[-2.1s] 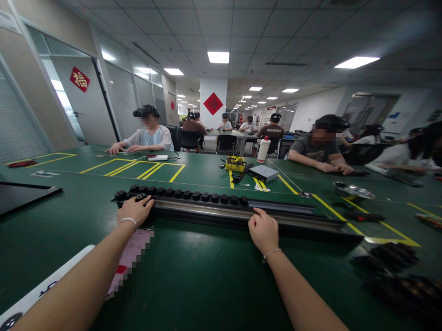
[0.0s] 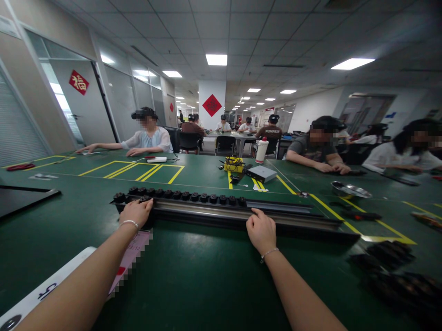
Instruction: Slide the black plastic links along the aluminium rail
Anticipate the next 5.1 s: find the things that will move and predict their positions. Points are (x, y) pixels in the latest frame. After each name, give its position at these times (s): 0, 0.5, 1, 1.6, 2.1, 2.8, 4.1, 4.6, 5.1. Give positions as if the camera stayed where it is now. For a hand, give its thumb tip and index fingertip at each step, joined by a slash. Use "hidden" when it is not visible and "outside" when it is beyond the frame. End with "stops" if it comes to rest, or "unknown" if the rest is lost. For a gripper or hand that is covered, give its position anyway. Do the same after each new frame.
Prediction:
black plastic link: hidden (146, 198) (146, 200) (147, 199) (149, 200) (151, 199) (153, 200) stops

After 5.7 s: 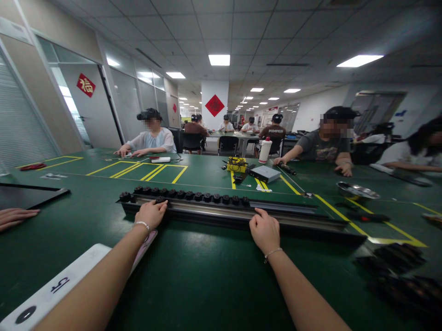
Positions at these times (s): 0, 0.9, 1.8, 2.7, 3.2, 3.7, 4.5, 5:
black plastic link: (160, 200) (162, 201) (164, 200) (166, 200) (172, 206) (170, 203) stops
left hand: (166, 204)/(166, 202) (168, 205)/(168, 202) (170, 206)/(170, 203) (170, 210)/(171, 204) (179, 211)/(172, 204) (181, 205)/(173, 202) (179, 206)/(175, 203) (180, 206)/(176, 201)

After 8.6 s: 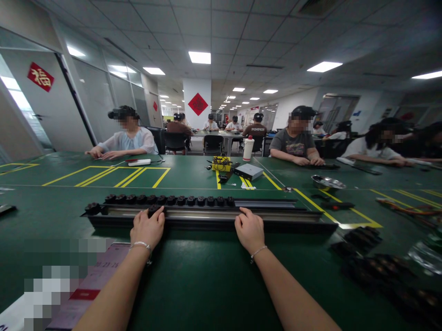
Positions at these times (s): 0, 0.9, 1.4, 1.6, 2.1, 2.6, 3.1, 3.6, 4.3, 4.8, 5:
black plastic link: (154, 210) (156, 209) (156, 209) (157, 209) (157, 209) (158, 210) (159, 209) (160, 209) (163, 210) stops
left hand: (162, 213)/(162, 207) (164, 213)/(164, 207) (164, 213)/(164, 207) (165, 213)/(165, 207) (165, 214)/(165, 207) (167, 215)/(166, 207) (167, 215)/(167, 207) (168, 215)/(168, 208) (172, 215)/(170, 208) stops

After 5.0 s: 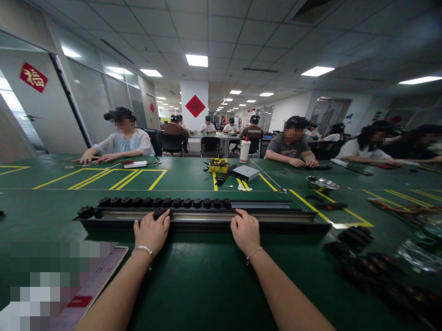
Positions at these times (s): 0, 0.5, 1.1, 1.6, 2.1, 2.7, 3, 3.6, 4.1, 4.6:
black plastic link: (160, 212) (160, 212) (160, 212) (163, 212) (164, 212) (166, 212) (167, 212) (169, 212) stops
left hand: (167, 218)/(167, 210) (167, 218)/(168, 210) (167, 218)/(168, 211) (171, 218)/(170, 211) (172, 218)/(171, 211) (173, 219)/(173, 212) (176, 219)/(174, 212) (178, 220)/(176, 212) stops

